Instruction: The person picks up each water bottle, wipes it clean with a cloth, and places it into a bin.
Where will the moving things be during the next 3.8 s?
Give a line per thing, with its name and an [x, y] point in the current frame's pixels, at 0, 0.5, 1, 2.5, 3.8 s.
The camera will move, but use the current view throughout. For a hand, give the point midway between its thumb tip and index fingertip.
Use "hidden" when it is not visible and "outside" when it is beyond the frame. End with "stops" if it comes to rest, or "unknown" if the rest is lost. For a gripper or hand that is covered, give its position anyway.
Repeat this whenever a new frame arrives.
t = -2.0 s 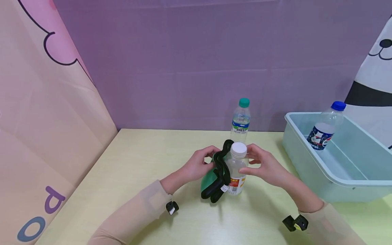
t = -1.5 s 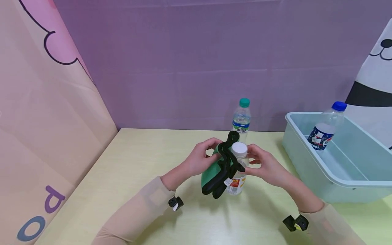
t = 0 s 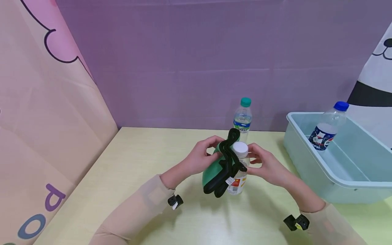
green cloth with black trim: [222, 165] [216, 180] [218, 176] [215, 182] [211, 171]
left hand: [219, 148] [214, 161] [215, 160] [215, 163] [207, 157]

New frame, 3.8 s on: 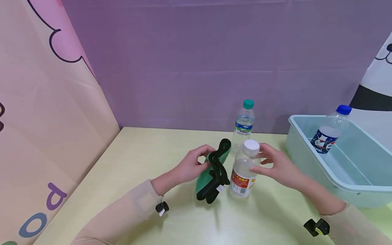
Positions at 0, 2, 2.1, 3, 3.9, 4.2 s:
white-capped bottle with red label: [245, 171] [351, 135] [350, 137] [339, 153] stops
right hand: [243, 157] [349, 115] unknown

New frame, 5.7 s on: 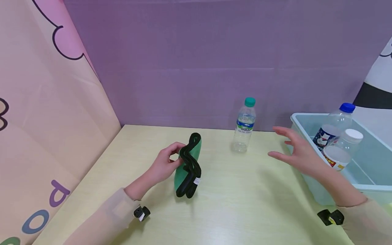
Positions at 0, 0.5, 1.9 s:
green cloth with black trim: hidden [179, 164] [171, 165]

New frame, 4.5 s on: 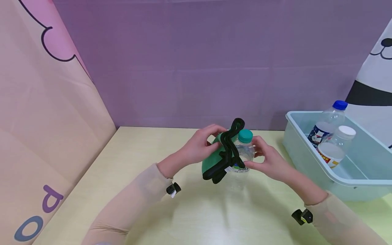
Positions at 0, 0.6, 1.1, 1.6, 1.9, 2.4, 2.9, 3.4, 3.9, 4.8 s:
green cloth with black trim: hidden [223, 163] [219, 174] [224, 157] [224, 157] [219, 175] [222, 171] [224, 157] [220, 169] [221, 167]

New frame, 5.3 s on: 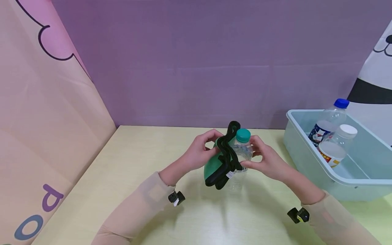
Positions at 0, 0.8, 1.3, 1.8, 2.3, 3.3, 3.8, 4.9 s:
green cloth with black trim: [222, 157] [218, 174] [222, 158] [211, 162] [203, 163] [204, 163] [203, 163] [220, 158]
left hand: [218, 144] [213, 161] [216, 147] [206, 150] [197, 152] [197, 152] [196, 151] [216, 144]

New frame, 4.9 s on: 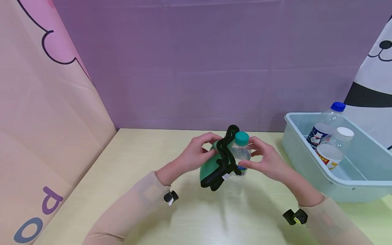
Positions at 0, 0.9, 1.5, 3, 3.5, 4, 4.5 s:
green cloth with black trim: [220, 160] [217, 178] [222, 160] [221, 158] [221, 163] [214, 182] [221, 162]
left hand: [216, 146] [214, 163] [218, 146] [218, 146] [217, 151] [213, 166] [216, 150]

